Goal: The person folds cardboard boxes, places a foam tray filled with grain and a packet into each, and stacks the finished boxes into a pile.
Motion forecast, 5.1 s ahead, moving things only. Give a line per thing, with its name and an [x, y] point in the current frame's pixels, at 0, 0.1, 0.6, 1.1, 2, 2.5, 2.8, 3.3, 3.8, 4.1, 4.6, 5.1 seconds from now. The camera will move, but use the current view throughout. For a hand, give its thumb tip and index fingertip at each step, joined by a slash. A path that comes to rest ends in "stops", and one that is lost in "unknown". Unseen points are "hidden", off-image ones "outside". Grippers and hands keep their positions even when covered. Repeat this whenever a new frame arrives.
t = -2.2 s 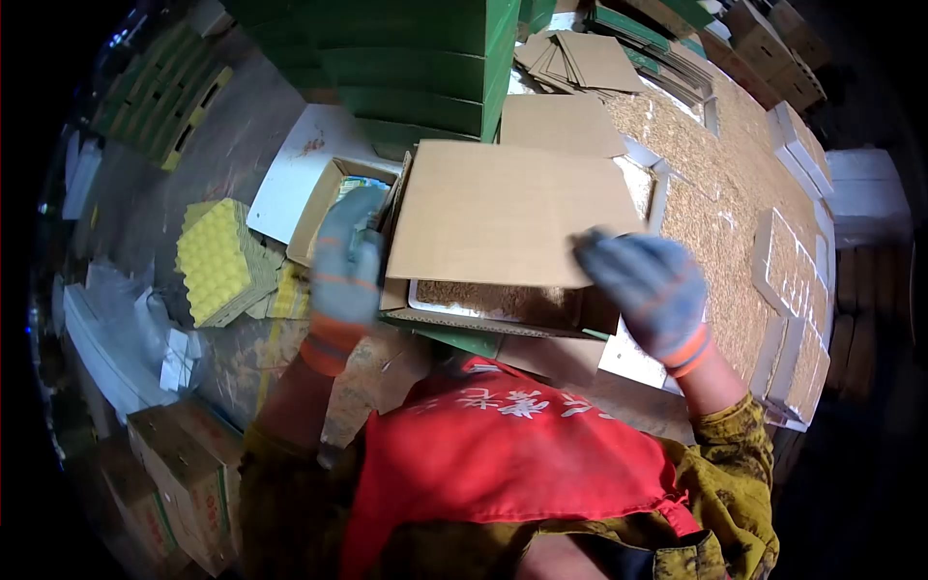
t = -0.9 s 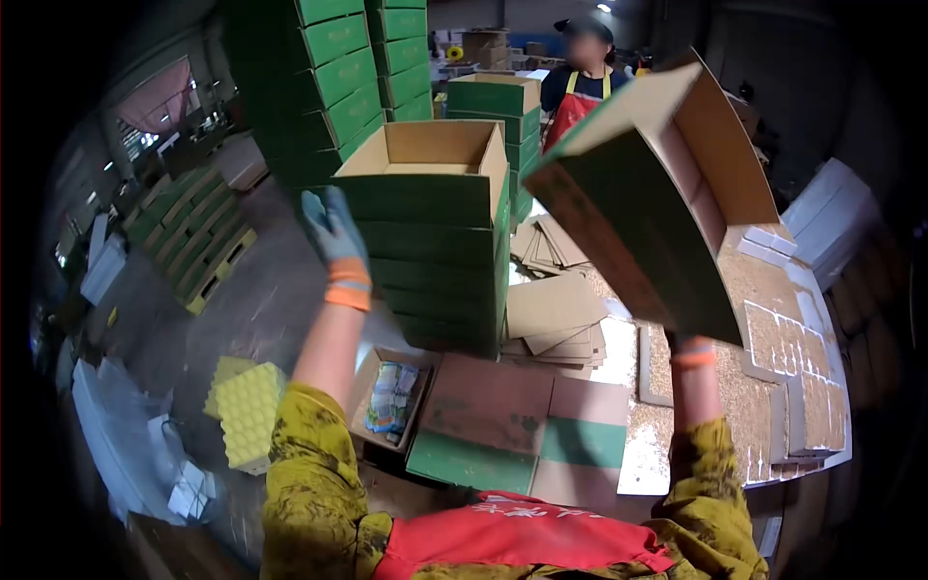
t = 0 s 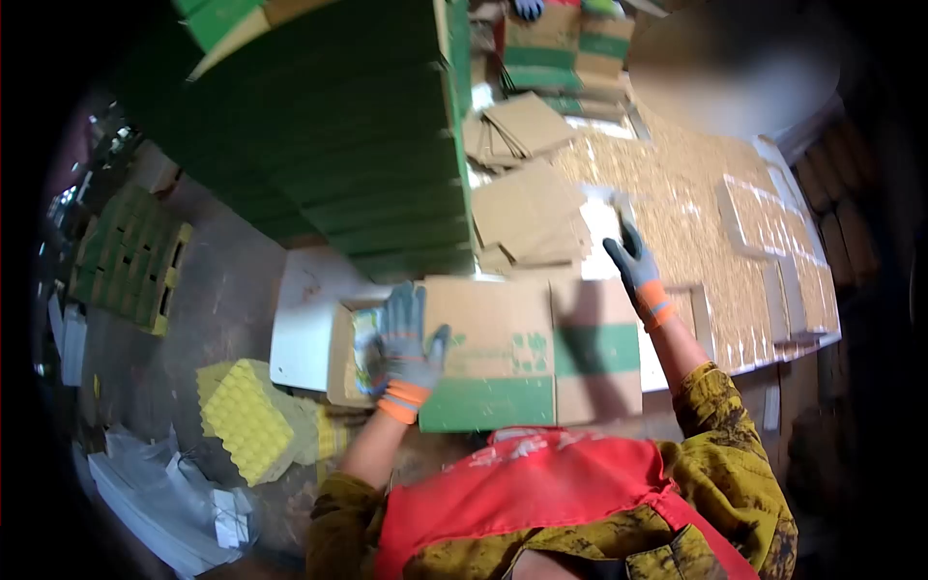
green and brown cardboard box: [529, 352] [528, 355] [593, 320] [600, 360] [558, 367] [599, 321] [545, 372] [520, 345] [525, 341] [524, 341] [511, 425] [534, 345]
foam tray of grain: [660, 217] [660, 217] [660, 217] [660, 217] [660, 217] [660, 217] [660, 217] [653, 239] [664, 248] [643, 263] [555, 331] [529, 362]
left hand: [444, 329]/[414, 290] [480, 359]/[451, 325] [463, 327]/[467, 294] [501, 335]/[496, 314] [489, 363]/[436, 326] [412, 372]/[395, 319] [447, 318]/[434, 295] [444, 328]/[433, 313] [446, 318]/[432, 307] [441, 323]/[423, 296] [423, 332]/[429, 309] [375, 342]/[358, 344]
right hand: [605, 241]/[626, 220] [621, 306]/[653, 302] [678, 289]/[672, 273] [634, 402]/[642, 357] [594, 320]/[597, 267] [694, 308]/[664, 300] [630, 452]/[611, 424] [663, 273]/[666, 270] [706, 264]/[698, 258] [740, 280]/[712, 269] [625, 327]/[617, 279] [586, 327]/[599, 304]

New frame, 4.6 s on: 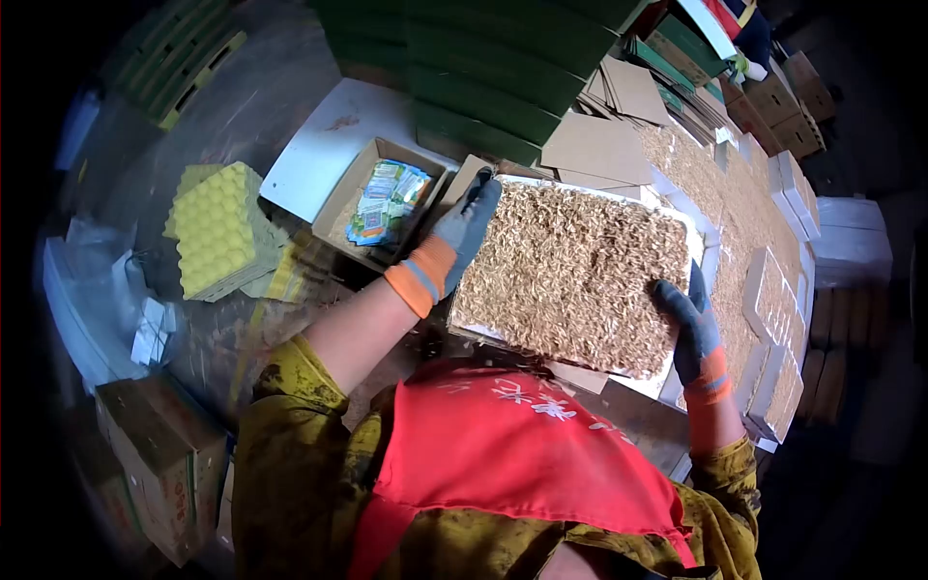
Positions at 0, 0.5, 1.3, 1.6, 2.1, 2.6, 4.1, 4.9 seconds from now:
green and brown cardboard box: [500, 331] [555, 268] [545, 274] [545, 274] [533, 301] [535, 279] outside outside
green and brown cardboard box: [606, 311] [606, 311] [606, 311] [606, 311] [606, 311] [606, 311] [606, 311] [568, 269]
foam tray of grain: [568, 273] [523, 291] [523, 291] [523, 291] [523, 291] hidden hidden hidden
brown cardboard sheet: [597, 148] [597, 148] [628, 170] [643, 187] [553, 222] [530, 280] hidden hidden
small colorful packet: hidden hidden hidden [377, 183] [549, 301] hidden hidden hidden
left hand: [442, 206]/[460, 187] [384, 198]/[367, 192] [381, 198]/[367, 204] [367, 197]/[359, 194] [479, 247]/[465, 185] [477, 270]/[461, 241] outside [463, 229]/[438, 183]
right hand: [667, 288]/[672, 245] [613, 277]/[634, 264] [680, 217]/[679, 206] [691, 233]/[689, 217] [636, 304]/[612, 277] [644, 283]/[648, 254] outside [657, 303]/[657, 291]

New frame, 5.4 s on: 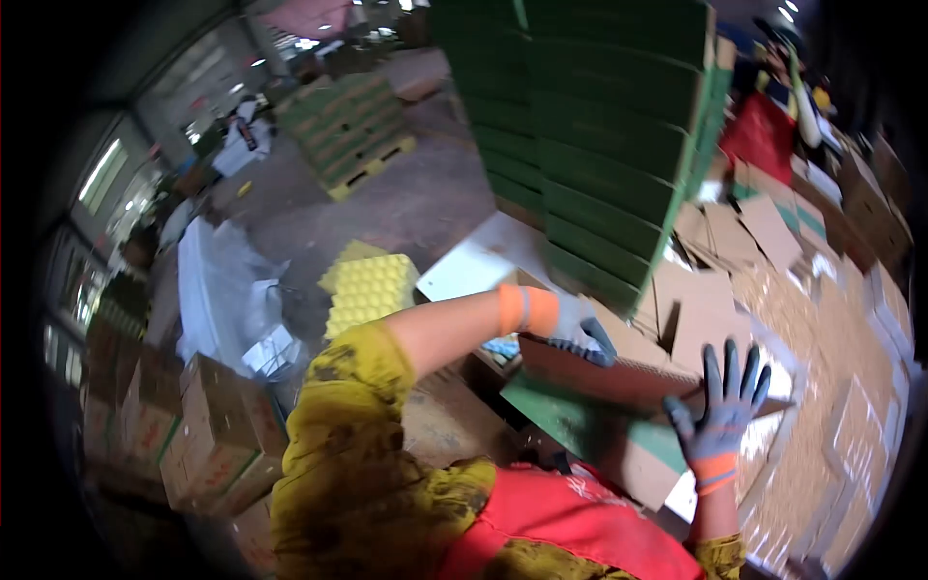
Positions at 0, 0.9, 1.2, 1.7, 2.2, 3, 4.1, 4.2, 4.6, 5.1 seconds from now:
green and brown cardboard box: [638, 384] [655, 408] [647, 423] [656, 445] [592, 399] [576, 380] [642, 408] [641, 410] [623, 421] [623, 421]
foam tray of grain: [783, 508] [783, 508] [783, 508] [783, 508] [783, 508] [764, 500] [634, 406] [631, 410] [619, 419] [619, 419]
brown cardboard sheet: [710, 336] [710, 336] [710, 336] [710, 336] [710, 336] [710, 336] [710, 336] [710, 336] [710, 336] [696, 307]
left hand: [600, 359]/[607, 355] [654, 363]/[649, 380] [648, 400]/[648, 357] [663, 388]/[647, 340] [598, 333]/[596, 317] [594, 331]/[589, 312] [531, 309]/[514, 301] [527, 311]/[509, 303] [519, 308]/[510, 312] [509, 298]/[503, 304]
right hand: [691, 399]/[731, 348] [672, 483]/[684, 441] [709, 430]/[750, 381] [745, 434]/[731, 416] [658, 515]/[688, 481] [771, 540]/[779, 534] [686, 418]/[705, 420] [688, 422]/[703, 416] [734, 341]/[745, 323] [713, 357]/[714, 334]

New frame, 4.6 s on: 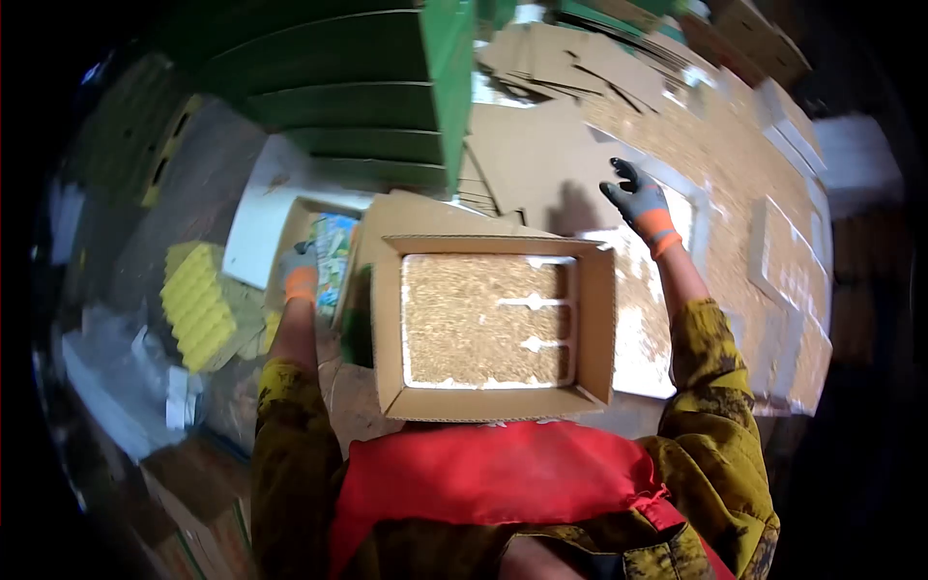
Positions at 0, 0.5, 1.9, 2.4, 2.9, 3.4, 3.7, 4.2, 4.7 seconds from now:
green and brown cardboard box: [493, 326] [493, 326] [500, 321] [591, 272] hidden hidden hidden hidden hidden
green and brown cardboard box: [399, 217] [399, 217] [399, 217] [399, 217] [399, 217] [399, 217] [399, 217] [481, 301] [522, 311]
brown cardboard sheet: [566, 181] [541, 148] [493, 321] [613, 292] hidden hidden hidden hidden hidden
left hand: [316, 245]/[312, 251] [289, 252]/[292, 257] [416, 318]/[411, 291] [452, 280]/[424, 206] unknown
right hand: [606, 188]/[615, 161] [582, 202]/[574, 176] [602, 324]/[615, 270] [664, 310]/[650, 270] unknown

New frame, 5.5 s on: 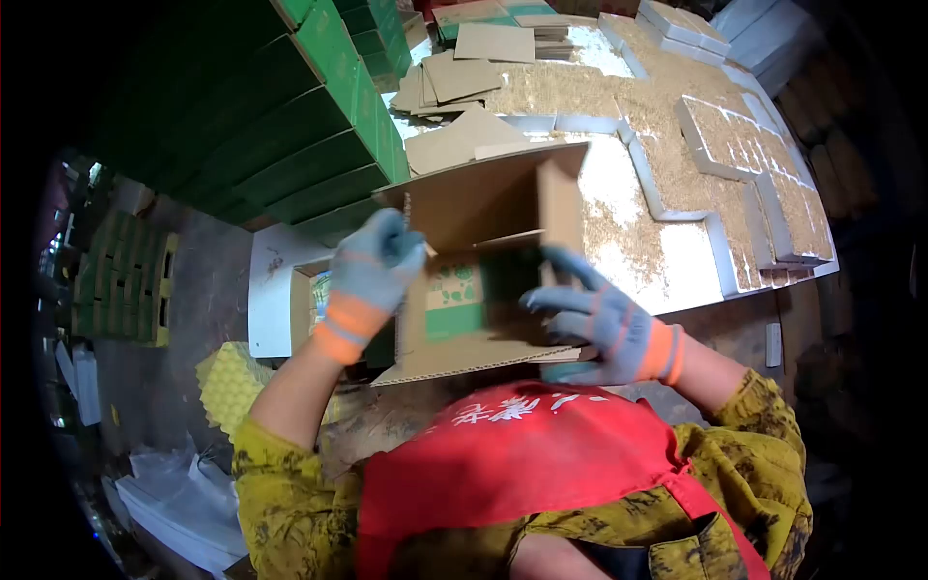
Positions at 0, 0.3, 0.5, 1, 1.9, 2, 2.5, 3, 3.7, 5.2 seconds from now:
green and brown cardboard box: [481, 261] [463, 257] [455, 250] [488, 298] [446, 294] [447, 293] [450, 288] [438, 289] [476, 275] [476, 275]
foam tray of grain: [674, 167] [674, 167] [674, 167] [674, 167] [672, 169] [669, 163] [657, 179] [544, 204] [445, 291] [473, 276]
brown cardboard sheet: [525, 170] [525, 170] [525, 170] [525, 170] [525, 170] [525, 170] [525, 170] [525, 170] [525, 170] [497, 117]
left hand: [412, 253]/[389, 247] [404, 221]/[435, 242] [436, 273]/[392, 233] [401, 260]/[373, 236] [361, 279]/[348, 269] [364, 276]/[353, 267] [368, 271]/[354, 263] [371, 260]/[366, 253] [334, 283]/[334, 278] [419, 297]/[409, 258]
right hand: [573, 354]/[569, 325] [525, 275]/[526, 240] [501, 211]/[496, 152] [593, 217]/[576, 214] [690, 193]/[677, 199] [689, 189]/[674, 196] [683, 201]/[679, 199] [669, 224]/[647, 209] [503, 253]/[504, 224] [570, 151]/[557, 131]

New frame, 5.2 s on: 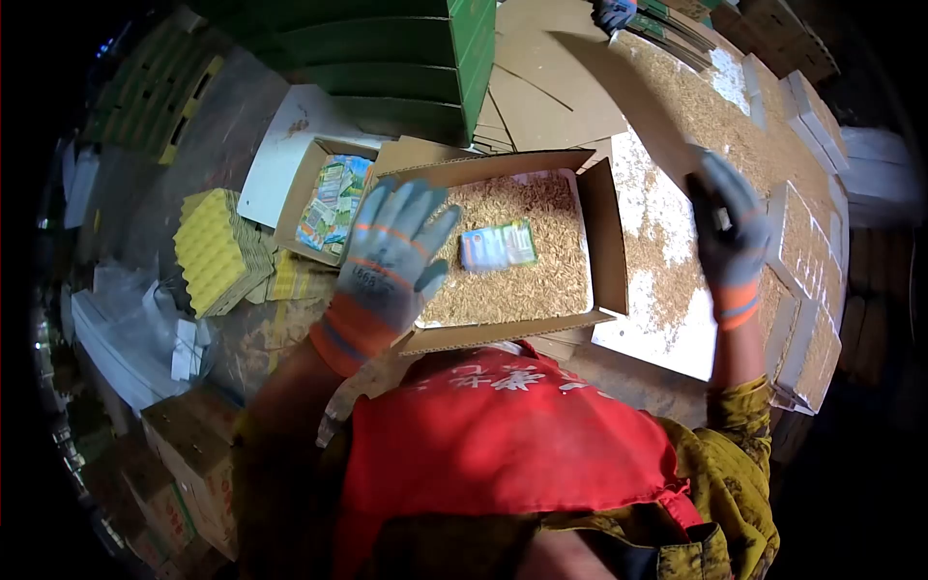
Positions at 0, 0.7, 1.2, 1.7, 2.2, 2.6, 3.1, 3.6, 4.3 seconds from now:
green and brown cardboard box: [508, 249] [513, 242] [513, 244] [525, 214] hidden hidden hidden hidden hidden
green and brown cardboard box: [413, 157] [413, 157] [413, 157] [413, 157] [413, 157] [413, 157] [413, 157] [490, 240] [526, 218]
brown cardboard sheet: [631, 101] [488, 252] [502, 251] [537, 231] hidden hidden hidden hidden hidden
left hand: [434, 260]/[443, 211] [401, 240]/[376, 205] [401, 247]/[400, 232] [454, 220]/[432, 185] unknown
right hand: [691, 195]/[692, 166] [544, 300]/[495, 253] [623, 226]/[621, 182] [625, 246]/[620, 206] unknown

